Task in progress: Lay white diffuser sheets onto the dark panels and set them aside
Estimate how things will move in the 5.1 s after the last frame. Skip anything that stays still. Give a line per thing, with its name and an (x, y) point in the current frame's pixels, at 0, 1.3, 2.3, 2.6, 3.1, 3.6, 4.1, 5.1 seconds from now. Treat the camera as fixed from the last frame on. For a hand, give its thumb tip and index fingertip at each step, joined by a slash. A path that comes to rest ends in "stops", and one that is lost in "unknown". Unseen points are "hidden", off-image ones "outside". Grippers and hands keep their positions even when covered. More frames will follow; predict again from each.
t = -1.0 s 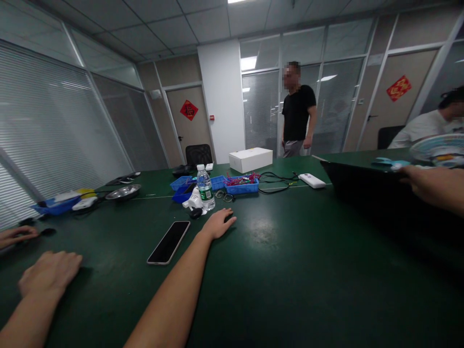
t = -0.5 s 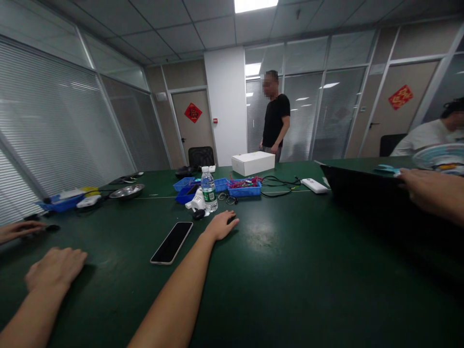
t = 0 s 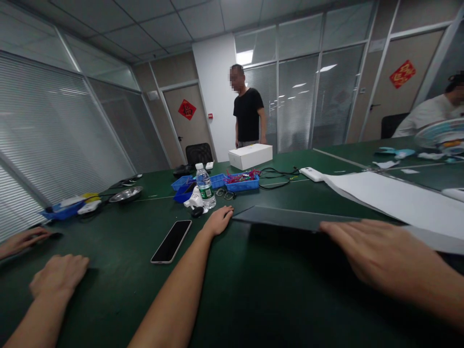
dark flat panel: (334, 222) (337, 279) stops
opaque white sheet: (399, 199) hidden (308, 233) (305, 236) (311, 241) (311, 241) (311, 241) hidden
translucent diffuser sheet: hidden hidden (431, 202) (431, 202) (437, 207) (441, 206) (341, 222) (311, 236)

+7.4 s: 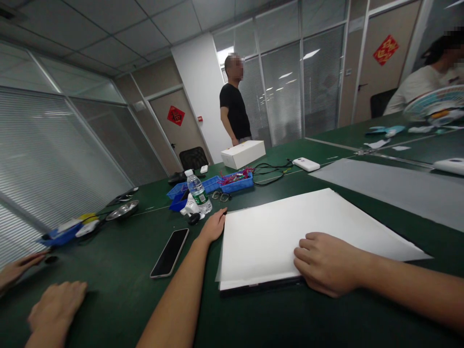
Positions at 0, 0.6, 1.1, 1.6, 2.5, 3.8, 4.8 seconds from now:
dark flat panel: (279, 281) (279, 281) (279, 281) (279, 281) hidden hidden (294, 226)
translucent diffuser sheet: (402, 187) (402, 187) (423, 186) (364, 210) (302, 233) (302, 232) (301, 204)
left hand: (225, 215)/(228, 209) (229, 216)/(231, 215) (228, 217)/(230, 216) (226, 217)/(229, 216) (227, 216)/(230, 213) (228, 217)/(230, 215) (233, 227)/(237, 219)
right hand: (304, 274)/(306, 269) (339, 190)/(338, 181) (374, 188)/(372, 188) (312, 213)/(315, 212) (293, 287)/(297, 274) (294, 288)/(283, 281) (310, 223)/(303, 217)

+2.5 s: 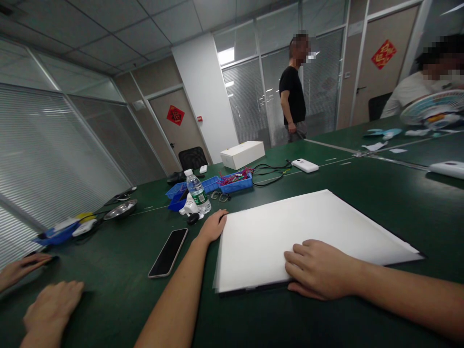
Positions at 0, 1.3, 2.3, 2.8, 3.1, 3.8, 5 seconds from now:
dark flat panel: hidden hidden (294, 225) (292, 219) (310, 191) (357, 184) hidden
translucent diffuser sheet: (301, 233) (301, 232) (301, 204) (300, 202) hidden hidden hidden
left hand: (226, 217)/(229, 213) (227, 218)/(229, 215) (232, 227)/(237, 220) (233, 224)/(236, 217) (230, 223)/(231, 216) (230, 225)/(233, 217) (228, 222)/(230, 216)
right hand: (291, 286)/(296, 274) (293, 287)/(282, 280) (309, 223)/(302, 218) (308, 216)/(302, 211) (314, 196)/(313, 187) (349, 173)/(348, 169) (313, 212)/(314, 203)

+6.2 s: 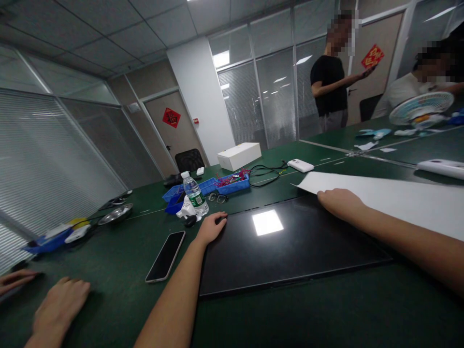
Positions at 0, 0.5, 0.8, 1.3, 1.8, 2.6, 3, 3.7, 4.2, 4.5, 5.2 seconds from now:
translucent diffuser sheet: (383, 194) (406, 193) (398, 192) (318, 232) (291, 240) (288, 239) (288, 239) hidden hidden hidden hidden
translucent diffuser sheet: hidden hidden hidden (400, 191) (400, 191) (406, 194) (411, 194) (320, 231) (304, 232) (298, 234) (289, 234)

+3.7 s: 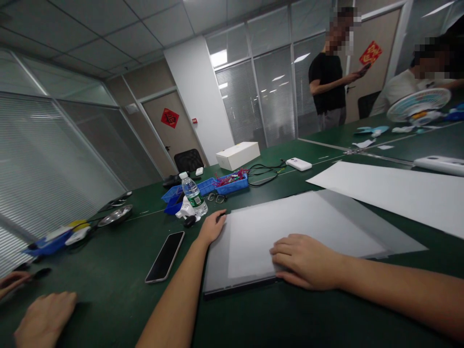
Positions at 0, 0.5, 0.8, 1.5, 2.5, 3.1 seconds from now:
translucent diffuser sheet: (312, 231) (297, 232) (291, 234) (283, 234) (280, 241) (280, 241)
right hand: (280, 275)/(276, 266) (282, 287)/(266, 263) (282, 285)/(261, 255) (279, 283)/(264, 269) (313, 193)/(305, 182) (346, 190)/(344, 196)

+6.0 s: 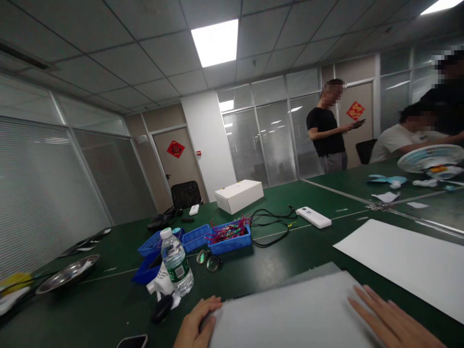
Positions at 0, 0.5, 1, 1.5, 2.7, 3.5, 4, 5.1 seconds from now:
translucent diffuser sheet: (290, 317) (290, 333) outside outside outside outside outside outside
left hand: (216, 319)/(222, 308) (224, 320)/(226, 304) (226, 336)/(231, 314) (223, 341)/(228, 320) (234, 346)/(229, 308) outside/(228, 325) outside/(210, 323) (187, 335)/(198, 323)

